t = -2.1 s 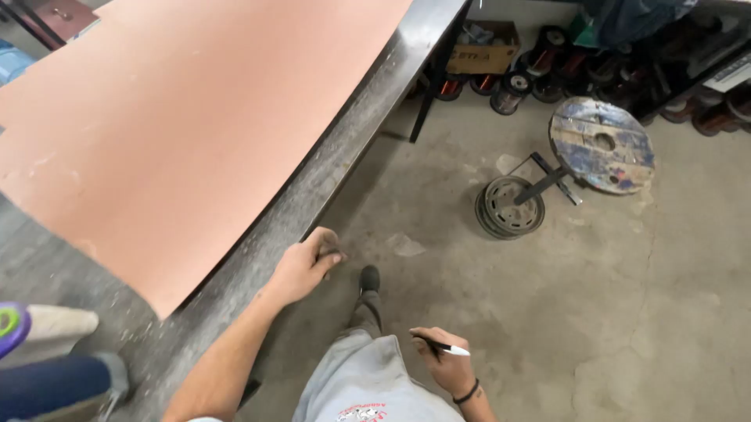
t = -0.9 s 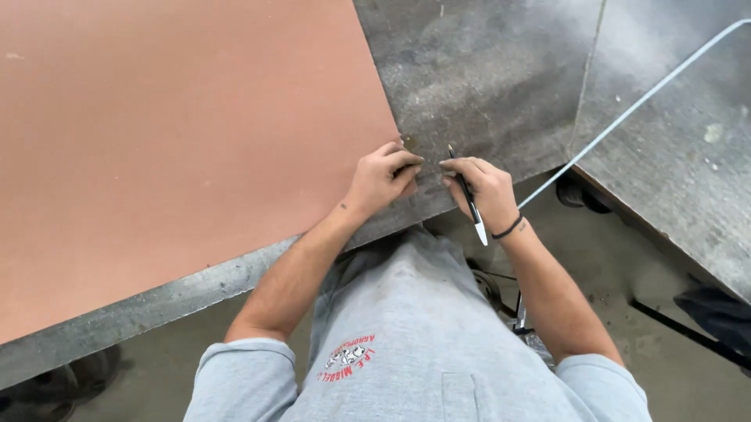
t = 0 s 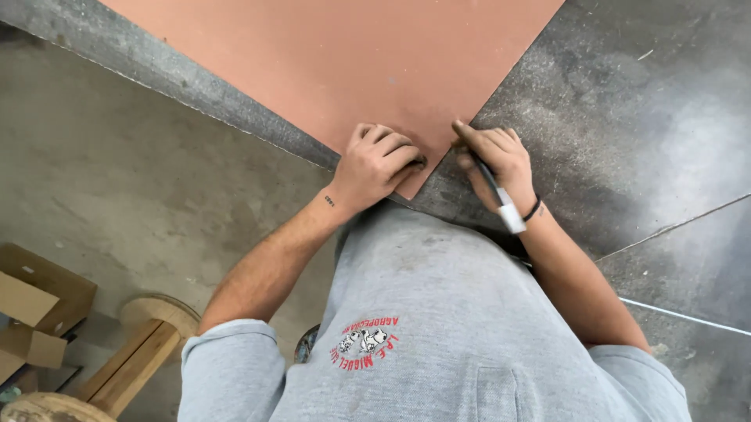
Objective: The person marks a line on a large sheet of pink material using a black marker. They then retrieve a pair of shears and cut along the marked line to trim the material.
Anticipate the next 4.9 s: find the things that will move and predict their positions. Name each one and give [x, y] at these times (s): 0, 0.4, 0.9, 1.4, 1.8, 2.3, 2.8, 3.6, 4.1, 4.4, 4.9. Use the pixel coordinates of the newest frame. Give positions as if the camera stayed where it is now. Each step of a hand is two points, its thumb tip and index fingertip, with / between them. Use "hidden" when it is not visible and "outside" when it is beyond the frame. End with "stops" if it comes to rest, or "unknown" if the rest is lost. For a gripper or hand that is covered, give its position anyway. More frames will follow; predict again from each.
black pen with white cap: [490, 182] [483, 143] [477, 135] [471, 142] [487, 158] [487, 175] [464, 173] [457, 200] [435, 253] [421, 262] [373, 246]
small dark metal washer: hidden [413, 157] [413, 158] [407, 189] [408, 187] [407, 191] [404, 189] [401, 189] hidden hidden hidden
left hand: [426, 161]/[418, 154] [418, 151]/[411, 158] [415, 156]/[408, 160] [411, 188]/[400, 187] [410, 191]/[408, 184] [408, 193]/[404, 186] [403, 190]/[398, 190] [403, 184]/[392, 189] [405, 180]/[403, 181] [420, 175]/[413, 174] [407, 170]/[405, 166]
right hand: [458, 158]/[450, 125] [436, 144]/[447, 143] [432, 139]/[435, 138] [428, 141]/[427, 139] [441, 152]/[439, 145] [444, 177]/[439, 173] [424, 176]/[424, 174] [419, 194]/[422, 188] [407, 217]/[406, 207] [401, 212]/[405, 208] [387, 192]/[393, 192]

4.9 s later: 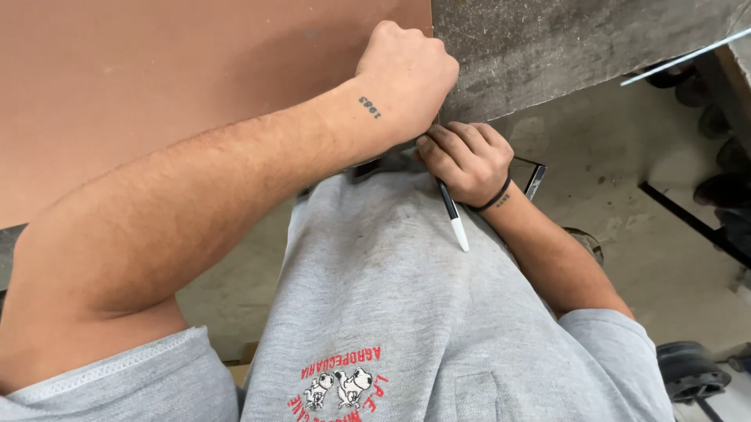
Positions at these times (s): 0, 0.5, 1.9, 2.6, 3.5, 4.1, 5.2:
black pen with white cap: [449, 205] [415, 210] [464, 200] [506, 141] [533, 33] [408, 40] [469, 30]
left hand: [422, 96]/[416, 95] [428, 86]/[427, 86] [428, 106]/[424, 84] [427, 106]/[420, 88] [423, 101]/[423, 106] [416, 122]/[413, 130] [416, 115]/[414, 125]
right hand: [418, 140]/[424, 136] [409, 143]/[417, 143] [433, 150]/[438, 148] [446, 117]/[453, 112] [466, 84]/[465, 72] [413, 91]/[412, 85] [437, 84]/[439, 78]

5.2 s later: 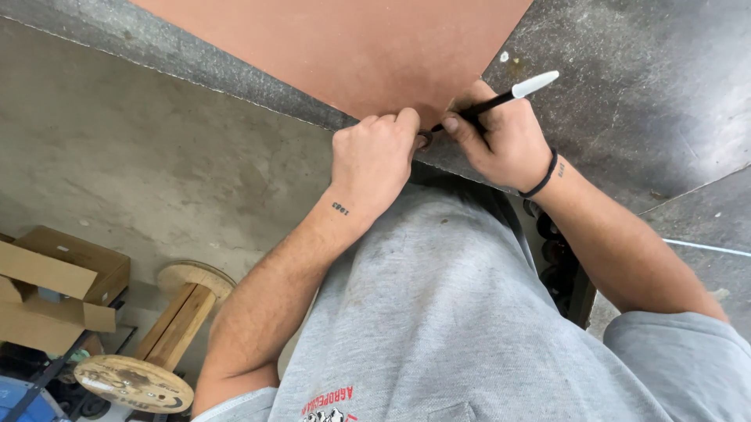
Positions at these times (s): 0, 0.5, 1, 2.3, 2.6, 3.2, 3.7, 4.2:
black pen with white cap: [495, 102] [500, 146] [504, 159] [417, 201] [462, 169] [401, 196] [490, 133] [625, 182]
small dark metal washer: [424, 140] [430, 146] [430, 146] hidden hidden hidden [404, 146] hidden
left hand: [410, 131]/[404, 138] [414, 133]/[423, 134] [413, 138]/[427, 129] [408, 135]/[430, 121] [409, 137]/[429, 122] [404, 137]/[425, 123] [408, 141]/[414, 124] [423, 164]/[433, 150]
right hand: [446, 121]/[450, 117] [453, 147]/[454, 141] [458, 146]/[458, 147] [412, 163]/[409, 159] [425, 150]/[430, 145] [408, 159]/[413, 158] [439, 143]/[442, 138] [568, 186]/[559, 189]

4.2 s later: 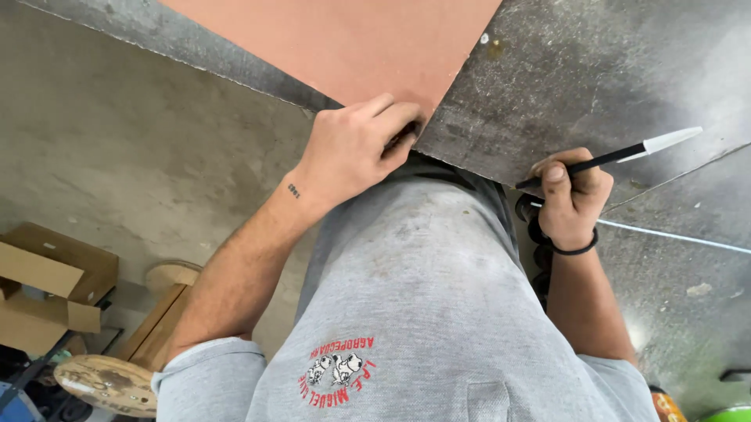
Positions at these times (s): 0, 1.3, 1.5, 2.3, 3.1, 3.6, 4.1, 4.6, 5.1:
large pink sheet: [352, 41] [352, 41] [352, 41] [352, 41] [352, 41] [352, 41] [352, 41] outside outside
black pen with white cap: [610, 158] hidden hidden hidden hidden hidden [696, 37] stops
brass-handled scissors: hidden hidden hidden outside outside outside [251, 185] [367, 130] [374, 134]
left hand: [407, 132]/[417, 116] [382, 160]/[390, 142] [257, 172]/[260, 149] outside/[5, 129] outside [11, 114]/[31, 114] [270, 188]/[271, 188] [377, 87]/[380, 100] [373, 89]/[385, 101]
right hand: [554, 163]/[546, 167] [433, 160]/[436, 153] [235, 177]/[228, 169] outside outside [30, 198]/[39, 188] [223, 193]/[234, 190] [309, 163]/[324, 188] [322, 166]/[333, 179]

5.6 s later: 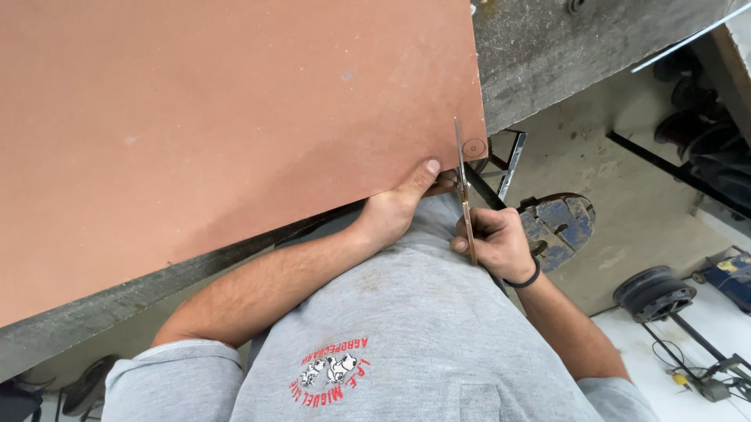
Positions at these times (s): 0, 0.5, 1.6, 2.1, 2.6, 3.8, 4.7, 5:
large pink sheet: [223, 123] [294, 144] [395, 156] [400, 143] [398, 156] [285, 174] [228, 154] [251, 150]
brass-handled scissors: [465, 193] [605, 203] [527, 155] [526, 147] [543, 151] [452, 224] [457, 180] [483, 168]
left hand: [446, 178]/[448, 163] [430, 182]/[436, 170] [453, 179]/[492, 191] [455, 170]/[494, 180] [446, 177]/[465, 186] [431, 197]/[437, 216] [422, 159]/[449, 183] [428, 150]/[457, 171]
right hand: [451, 247]/[463, 244] [641, 248]/[653, 233] [587, 182]/[600, 150] [590, 175]/[614, 141] [602, 175]/[614, 148] [446, 270]/[445, 253] [448, 228]/[456, 222] [493, 222]/[501, 204]

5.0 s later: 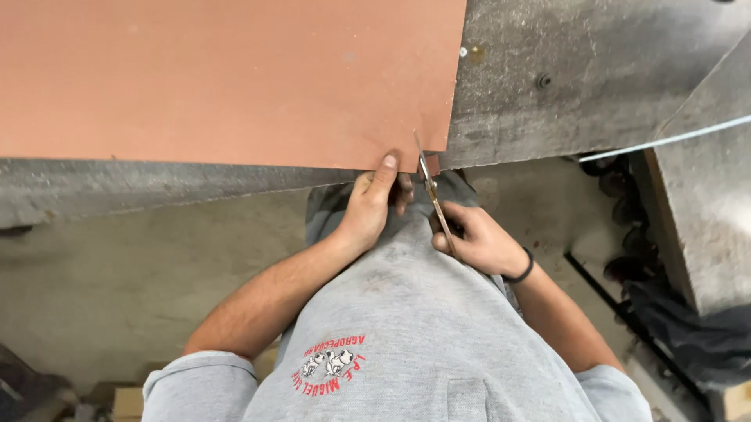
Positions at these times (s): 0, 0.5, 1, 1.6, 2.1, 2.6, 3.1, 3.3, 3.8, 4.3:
large pink sheet: [229, 80] [297, 80] [297, 80] hidden hidden hidden hidden hidden hidden hidden
brass-handled scissors: [432, 190] [580, 187] [630, 209] [648, 258] [632, 321] [592, 356] [554, 351] [534, 344] [506, 346] [508, 343]
small pink piece with circle mark: [431, 165] [449, 180] [581, 249] [686, 253] [670, 327] [612, 387] [574, 387] [547, 387] [502, 379] [500, 375]
left hand: [390, 159]/[411, 189] [444, 180]/[453, 172] [573, 254]/[585, 253] [690, 260]/[668, 281] [672, 334]/[654, 344] [611, 395]/[598, 397] [576, 394]/[558, 399] [549, 395]/[533, 400] [503, 387]/[490, 393] [500, 383]/[489, 388]
right hand: [428, 245]/[442, 237] [580, 244]/[592, 229] [573, 255]/[584, 252] [692, 316]/[631, 283] [662, 381]/[612, 333] [616, 410]/[578, 364] [570, 404]/[548, 364] [550, 398]/[529, 359] [518, 399]/[506, 362] [522, 398]/[507, 360]

